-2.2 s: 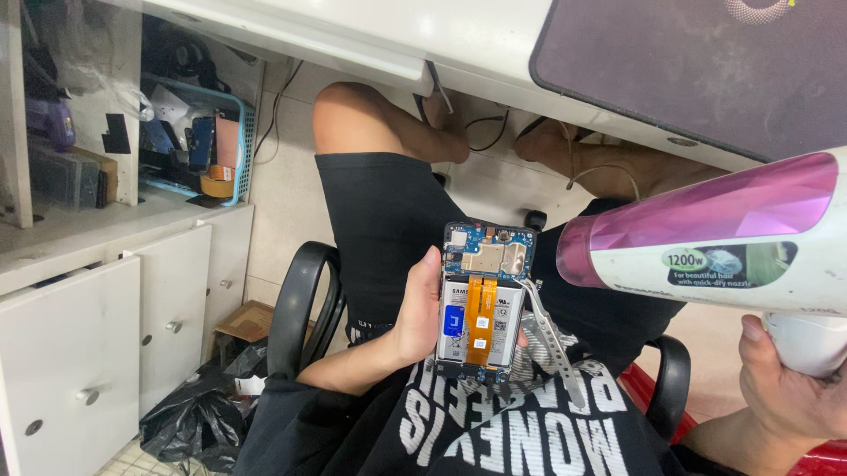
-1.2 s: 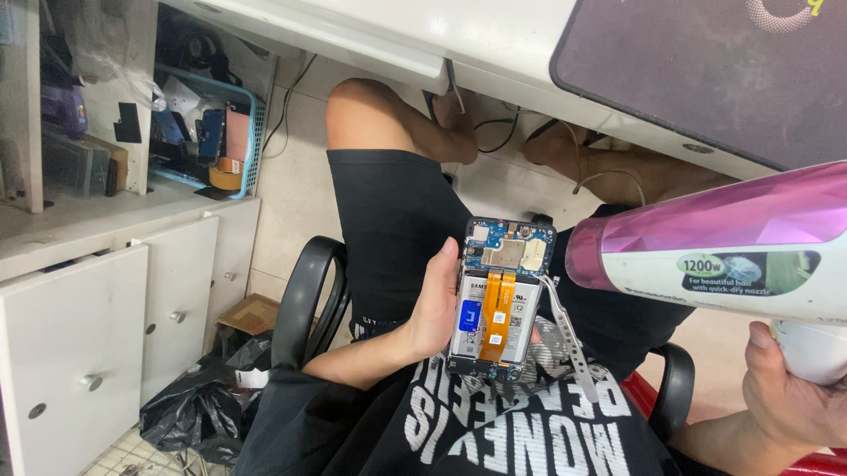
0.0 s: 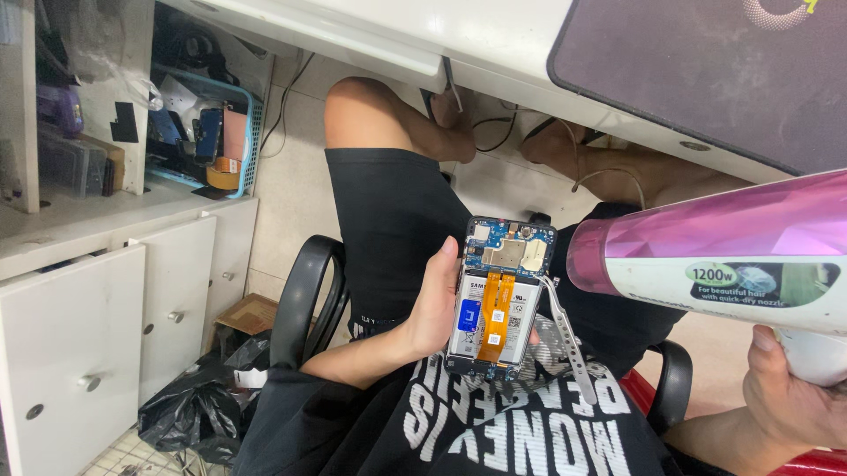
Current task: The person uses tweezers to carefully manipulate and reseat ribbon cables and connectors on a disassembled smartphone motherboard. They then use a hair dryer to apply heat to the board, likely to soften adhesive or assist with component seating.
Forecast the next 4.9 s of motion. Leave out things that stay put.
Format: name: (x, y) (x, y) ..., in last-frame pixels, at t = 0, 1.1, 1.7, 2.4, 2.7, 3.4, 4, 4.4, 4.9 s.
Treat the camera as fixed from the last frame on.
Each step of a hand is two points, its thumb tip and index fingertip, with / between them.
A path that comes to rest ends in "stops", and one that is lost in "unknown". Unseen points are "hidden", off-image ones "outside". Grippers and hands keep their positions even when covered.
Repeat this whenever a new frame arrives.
disassembled smartphone: (500, 299) (495, 294) (497, 293) (489, 271) (490, 277) (497, 277) (492, 265) (491, 263) (526, 237)
pink and white hair dryer: (735, 262) (736, 264) (736, 261) (745, 253) (743, 253) (733, 251) (750, 267) (749, 259) (739, 237)
curved metal tweezers: (568, 338) (564, 335) (564, 331) (557, 302) (553, 312) (557, 310) (555, 296) (554, 293) (590, 272)
left hand: (450, 239)/(529, 259) (443, 239)/(524, 255) (450, 241)/(515, 232) (488, 246)/(507, 241) (493, 250)/(506, 242) (494, 249)/(507, 239) (492, 239)/(503, 223) (488, 235)/(501, 223) (528, 210)/(540, 196)
right hand: (762, 332)/(795, 319) (761, 330)/(802, 318) (759, 327)/(799, 313) (769, 334)/(807, 317) (760, 334)/(811, 320) (755, 331)/(815, 320) (758, 327)/(821, 319) (748, 316)/(843, 317) (744, 263)/outside

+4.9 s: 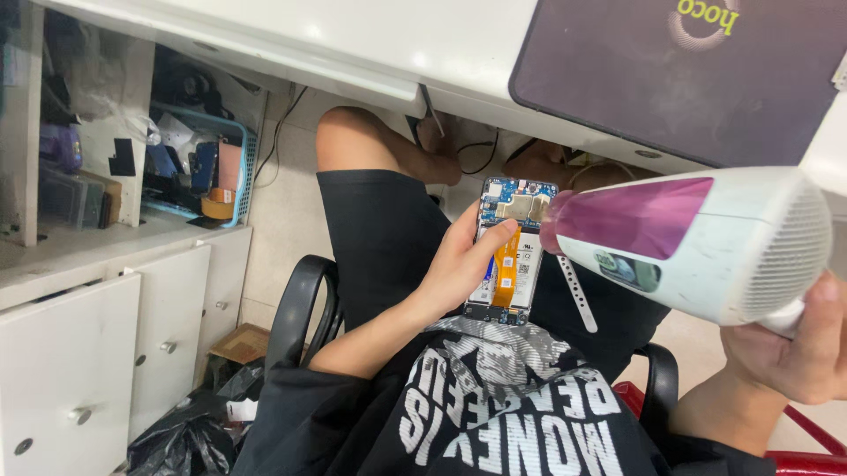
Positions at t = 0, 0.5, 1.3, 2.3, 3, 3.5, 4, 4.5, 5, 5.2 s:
disassembled smartphone: (510, 251) (511, 241) (503, 239) (391, 272) (586, 113) (610, 56) (615, 80) (627, 112) stops
pink and white hair dryer: (708, 242) (745, 211) (712, 203) (612, 255) hidden hidden hidden hidden hidden hidden
curved metal tweezers: (573, 283) (573, 262) (557, 267) (442, 316) (631, 186) (628, 131) (698, 124) (704, 126) (681, 135) (676, 122)
left hand: (509, 226)/(520, 212) (509, 214)/(518, 198) (501, 213)/(508, 198) (384, 250)/(395, 215) (628, 67)/(610, 67) (652, 23)/outside (593, 132)/(586, 3) (611, 103)/outside (613, 118)/(673, 31) (588, 140)/(672, 35)
right hand: (717, 266)/(833, 283) (746, 259)/outside (736, 251)/(827, 246) (660, 319)/(689, 259) (524, 106)/(542, 79) (524, 96)/(541, 74) (602, 311)/(593, 295) (676, 117)/(691, 85) (659, 131)/(677, 117) (661, 131)/(677, 116)

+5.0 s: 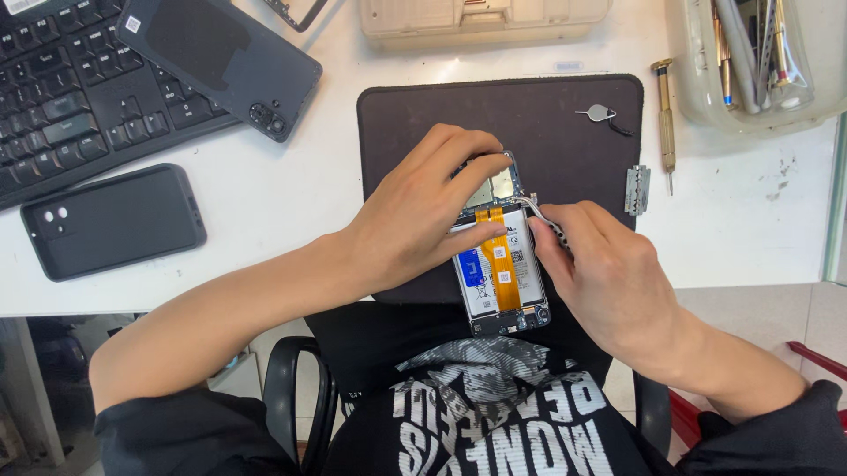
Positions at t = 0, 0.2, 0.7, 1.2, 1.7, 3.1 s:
disassembled smartphone: (498, 241) (500, 242) (520, 247) stops
curved metal tweezers: (556, 231) (548, 221) (559, 209) (557, 208) (563, 205) (581, 214)
left hand: (493, 238)/(506, 166) (478, 265)/(505, 172) (469, 266)/(510, 175) (475, 275)/(509, 175) stops
right hand: (537, 233)/(547, 217) (539, 232)/(547, 216) (566, 232)/(565, 200) (567, 229)/(568, 200) (566, 227)/(568, 201) (582, 233)/(566, 194)

